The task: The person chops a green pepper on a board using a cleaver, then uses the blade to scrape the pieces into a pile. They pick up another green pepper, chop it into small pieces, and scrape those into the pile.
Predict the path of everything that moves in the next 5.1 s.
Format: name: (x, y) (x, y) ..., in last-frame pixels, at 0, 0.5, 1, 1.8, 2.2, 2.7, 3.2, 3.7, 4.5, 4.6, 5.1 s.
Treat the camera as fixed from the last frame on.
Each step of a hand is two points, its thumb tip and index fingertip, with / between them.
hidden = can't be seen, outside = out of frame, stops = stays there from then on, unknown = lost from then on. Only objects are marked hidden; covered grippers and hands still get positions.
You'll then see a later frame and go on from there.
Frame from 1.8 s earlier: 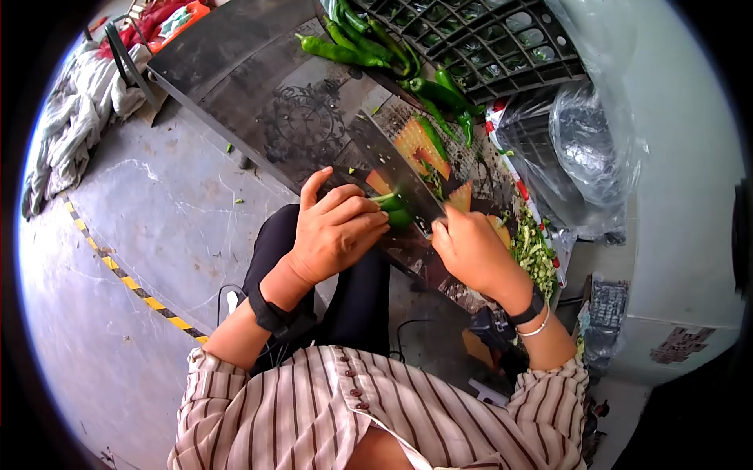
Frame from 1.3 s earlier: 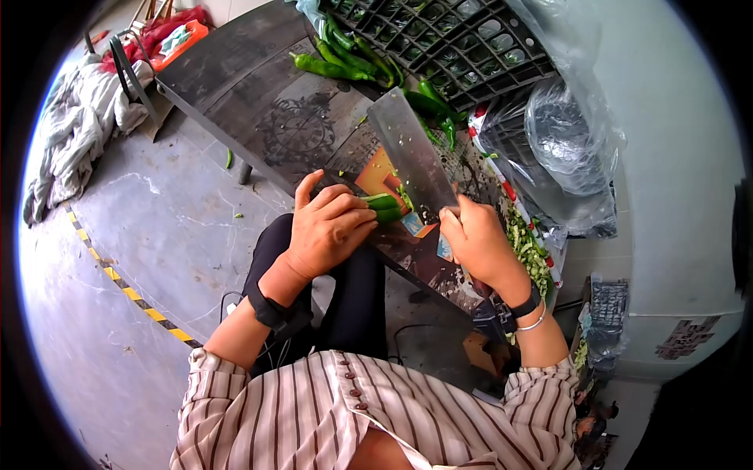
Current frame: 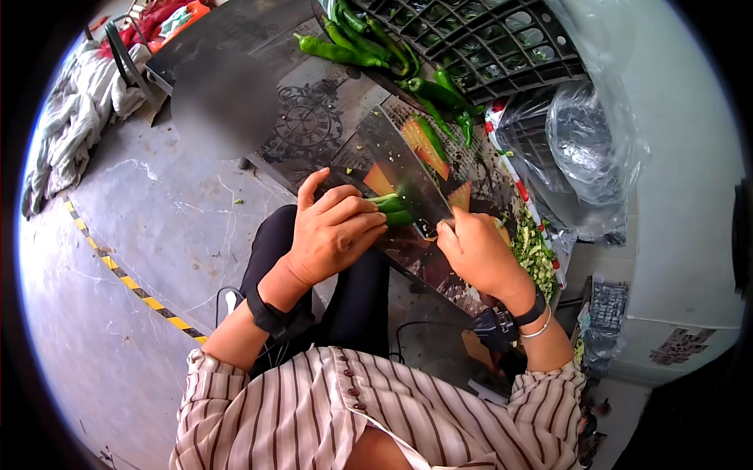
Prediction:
steel cleaver with red handle: (404, 172) (405, 144) (409, 177) (421, 148) (405, 174) (398, 163) (427, 152) (403, 173) (414, 159) (409, 168) (398, 163)
right hand: (439, 223)/(449, 227) (431, 199)/(437, 201) (441, 230)/(448, 232) (445, 206)/(451, 215) (436, 228)/(444, 233) (429, 219)/(440, 226) (442, 199)/(443, 205) (432, 232)/(441, 237) (440, 220)/(446, 228) (434, 228)/(440, 236) (422, 218)/(429, 225)

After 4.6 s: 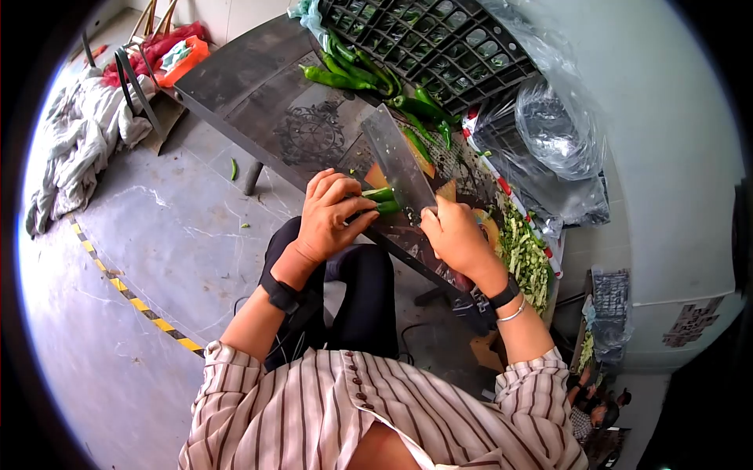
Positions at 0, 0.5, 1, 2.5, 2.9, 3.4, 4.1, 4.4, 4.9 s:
steel cleaver with red handle: (399, 162) (390, 161) (399, 154) (388, 164) (376, 136) (390, 165) (393, 146) (387, 163) (373, 141)
right hand: (424, 208)/(430, 217) (414, 203)/(421, 211) (424, 199)/(430, 208) (414, 208)/(421, 216) (399, 174)/(407, 182) (416, 210)/(422, 218) (412, 190)/(418, 201) (412, 211)/(420, 220) (397, 182)/(405, 191)

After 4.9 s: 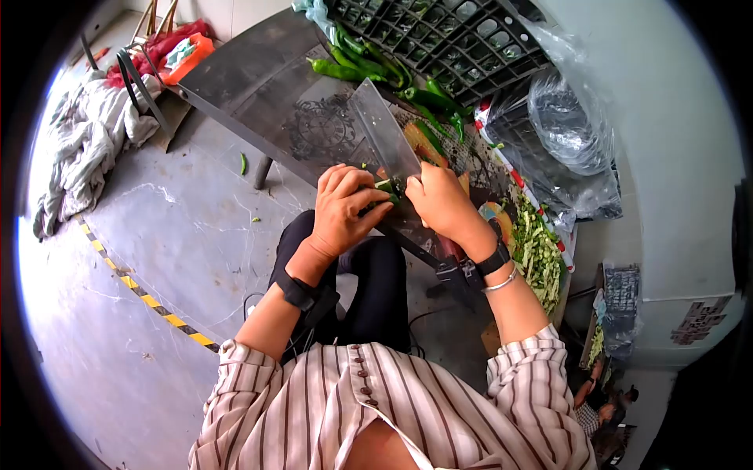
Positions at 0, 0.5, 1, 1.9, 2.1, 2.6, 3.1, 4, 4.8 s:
steel cleaver with red handle: (385, 135) (398, 158) (392, 160) (391, 138) (390, 154) (371, 133) (390, 159) (392, 163) (387, 147)
right hand: (409, 177)/(418, 185) (424, 206)/(432, 216) (423, 203)/(430, 212) (420, 190)/(429, 199) (418, 202)/(427, 212) (399, 174)/(409, 177) (418, 207)/(428, 218) (418, 214)/(429, 223) (415, 200)/(424, 210)

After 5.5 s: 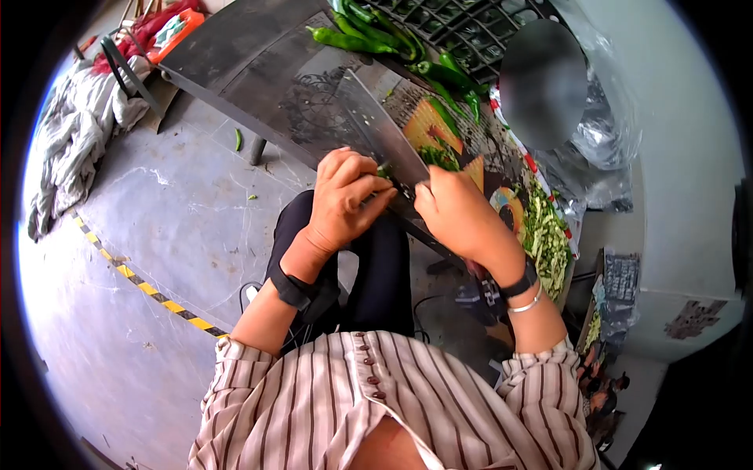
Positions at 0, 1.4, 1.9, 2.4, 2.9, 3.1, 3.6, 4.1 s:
steel cleaver with red handle: (381, 130) (400, 141) (384, 134) (400, 125) (384, 140) (358, 110) (391, 139) (380, 132)
right hand: (420, 183)/(432, 188) (433, 193)/(440, 201) (422, 183)/(431, 186) (433, 183)/(441, 190) (422, 189)/(433, 195) (399, 159)/(409, 162) (425, 194)/(434, 202) (415, 183)/(425, 187)

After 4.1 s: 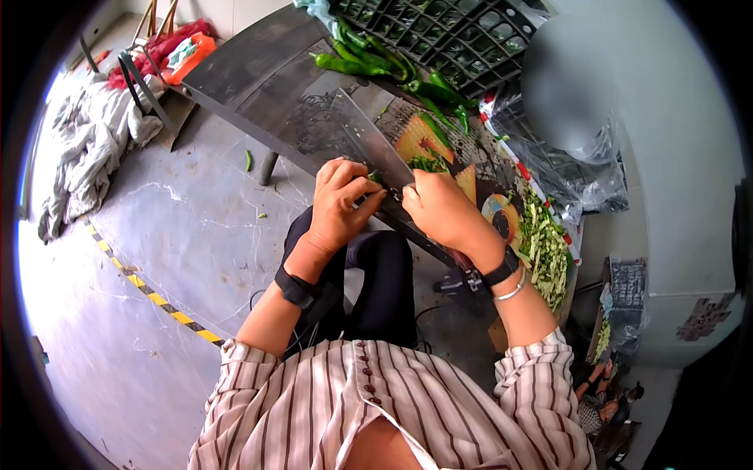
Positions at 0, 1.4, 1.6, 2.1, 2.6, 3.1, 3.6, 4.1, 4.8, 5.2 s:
steel cleaver with red handle: (373, 142) (388, 146) (382, 149) (380, 152) (375, 150) (374, 150) (389, 123) (492, 205) (463, 220) (458, 216)
heap of chopped green pepper: (428, 166) (428, 166) (428, 166) (428, 166) (428, 166) (428, 166) (428, 166) (428, 166) (436, 179) (437, 181)
left hand: (380, 191)/(374, 184) (374, 196)/(377, 185) (373, 194)/(376, 183) (372, 195)/(375, 184) (374, 195)/(376, 185) (374, 195)/(375, 185) (374, 192)/(375, 184) (372, 192)/(374, 166) (415, 182)/(413, 167) (414, 185)/(429, 148)
right hand: (405, 186)/(415, 190) (417, 193)/(425, 199) (415, 194)/(424, 200) (414, 199)/(423, 202) (412, 194)/(423, 199) (411, 191)/(422, 200) (409, 170)/(413, 178) (488, 238)/(484, 248) (455, 248)/(451, 257) (448, 246)/(444, 254)

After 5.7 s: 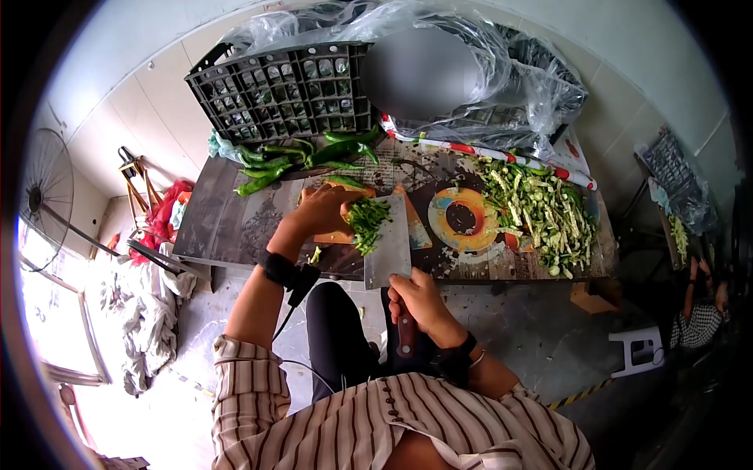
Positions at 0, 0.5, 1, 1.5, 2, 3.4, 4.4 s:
steel cleaver with red handle: (387, 242) (387, 243) (395, 243) (446, 244) (559, 54) (376, 252) (381, 253)
heap of chopped green pepper: (367, 221) (381, 224) (386, 224) (441, 222) (537, 18) hidden hidden
small clump of green pepper scraps: hidden hidden (339, 222) (339, 222) (339, 222) (348, 233) (368, 231)
left hand: (347, 235)/(365, 190) (365, 230)/(370, 206) (323, 235)/(320, 211) (310, 265)/(308, 251) (327, 248)/(326, 251) (337, 227)/(346, 214) (359, 231)/(360, 212)
right hand: (390, 274)/(390, 280) (390, 275)/(393, 281) (405, 272)/(405, 278) (456, 275)/(458, 284) (574, 73)/(575, 95) (388, 284)/(389, 287) (389, 282)/(391, 289)

